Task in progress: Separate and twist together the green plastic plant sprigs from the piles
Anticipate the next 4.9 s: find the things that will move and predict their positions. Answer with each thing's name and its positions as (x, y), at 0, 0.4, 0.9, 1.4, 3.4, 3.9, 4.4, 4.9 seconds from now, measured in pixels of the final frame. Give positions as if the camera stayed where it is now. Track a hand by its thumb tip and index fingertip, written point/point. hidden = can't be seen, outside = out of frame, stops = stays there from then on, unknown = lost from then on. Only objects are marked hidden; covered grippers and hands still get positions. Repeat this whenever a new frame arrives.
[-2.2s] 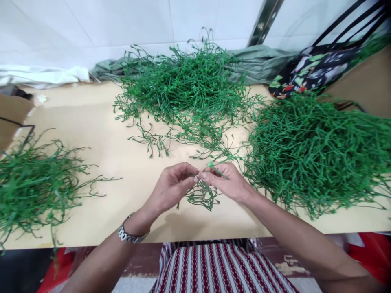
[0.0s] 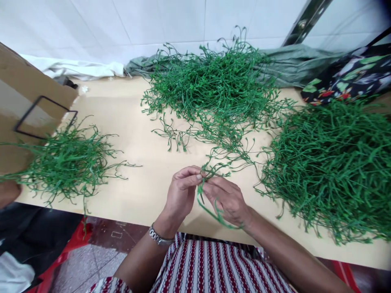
green plastic plant sprig: (209, 183) (208, 192) (215, 196) (216, 192) (211, 179) (216, 187) (215, 182) (213, 182)
left hand: (205, 179)/(202, 177) (210, 186)/(212, 191) (216, 187)/(218, 190) (211, 183)/(215, 188) (211, 199)/(219, 200) (204, 212)/(220, 206) (208, 188)/(208, 192) (207, 188)/(211, 176)
right hand: (211, 192)/(197, 191) (234, 186)/(232, 169) (223, 189)/(218, 183) (222, 182)/(220, 182) unknown

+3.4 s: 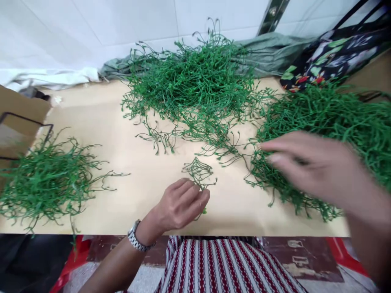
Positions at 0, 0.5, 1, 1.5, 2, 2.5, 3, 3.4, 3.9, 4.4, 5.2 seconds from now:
green plastic plant sprig: (199, 179) (203, 186) (202, 182) (199, 182) (201, 188) (202, 193) (201, 185) (204, 187) (202, 182) (195, 193) (205, 185)
left hand: (200, 200)/(209, 199) (193, 214)/(207, 206) (196, 189)/(196, 192) (195, 189)/(197, 177) (204, 189)/(206, 194) (205, 196)/(206, 208) (205, 181)/(205, 179) (208, 189)/(203, 179) (203, 185)/(204, 187) (197, 191)/(200, 200) (207, 188)/(202, 185)

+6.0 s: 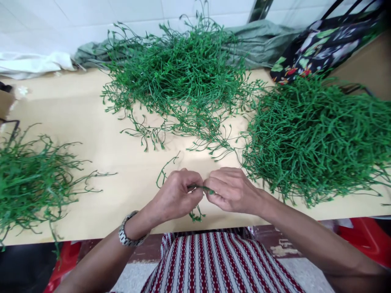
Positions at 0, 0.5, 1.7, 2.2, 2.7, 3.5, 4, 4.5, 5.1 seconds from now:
green plastic plant sprig: (196, 192) (198, 181) hidden (192, 160) (186, 170) (204, 170) (204, 172) (201, 176) (194, 174)
left hand: (196, 191)/(201, 197) (199, 178)/(199, 181) unknown
right hand: (208, 190)/(210, 193) (225, 166)/(220, 167) (263, 196)/(268, 200) (325, 104)/(321, 94) (255, 149)/(244, 144) (204, 170)/(207, 172) (202, 170)/(205, 178) (204, 169)/(200, 180) (195, 182)/(202, 181)

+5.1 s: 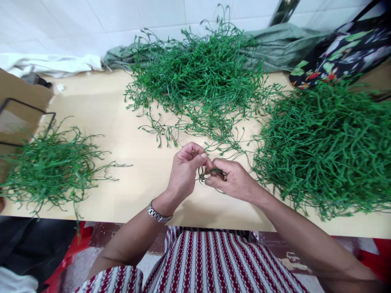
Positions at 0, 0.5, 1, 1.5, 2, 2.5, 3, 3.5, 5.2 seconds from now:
green plastic plant sprig: (205, 170) (204, 173) (205, 169) (205, 169) (210, 171) (207, 175) (208, 170) (213, 173) (234, 157)
left hand: (209, 155)/(204, 157) (195, 155)/(191, 156) (205, 168)/(199, 168) (207, 169)/(201, 171) (211, 169)/(205, 169) (209, 170)/(205, 171) (212, 170)/(206, 171) (214, 177)/(209, 174) unknown
right hand: (206, 178)/(212, 178) (217, 170)/(216, 173) (216, 166)/(212, 169) (229, 160)/(223, 159) (217, 175)/(214, 174) (214, 178)/(214, 177) (213, 176)/(210, 170) (215, 176)/(216, 172) (243, 158)/(237, 156)

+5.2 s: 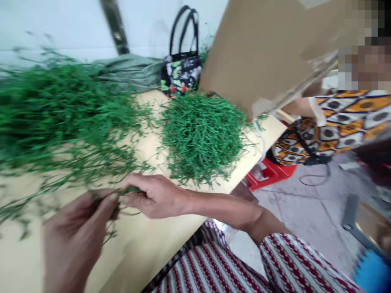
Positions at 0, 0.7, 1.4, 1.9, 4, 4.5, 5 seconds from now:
green plastic plant sprig: (114, 203) (104, 227) (119, 223) (128, 239) hidden hidden hidden
long branching green plastic sprig: (40, 199) (40, 199) (40, 199) (40, 199) (40, 199) (40, 199) (29, 208)
right hand: (123, 200)/(123, 198) (120, 222)/(117, 221) (130, 224)/(128, 221) (142, 232)/(146, 239) (207, 111)/(207, 108) unknown

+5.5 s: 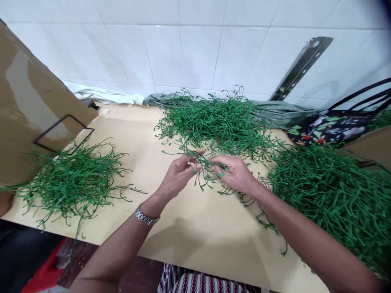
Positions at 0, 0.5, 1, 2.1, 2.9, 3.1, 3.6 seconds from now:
long branching green plastic sprig: (203, 164) (145, 145) (179, 176) (214, 206) (211, 211) stops
left hand: (201, 165)/(203, 158) (146, 128)/(142, 134) (167, 145)/(173, 152) (227, 211)/(232, 217) (240, 215)/(243, 222) (245, 218)/(247, 223) (238, 216)/(240, 223)
right hand: (214, 165)/(209, 164) (235, 174)/(231, 170) (221, 200)/(215, 193) (261, 216)/(264, 199) (257, 228)/(256, 207) (252, 238)/(246, 194) (245, 219)/(242, 219)

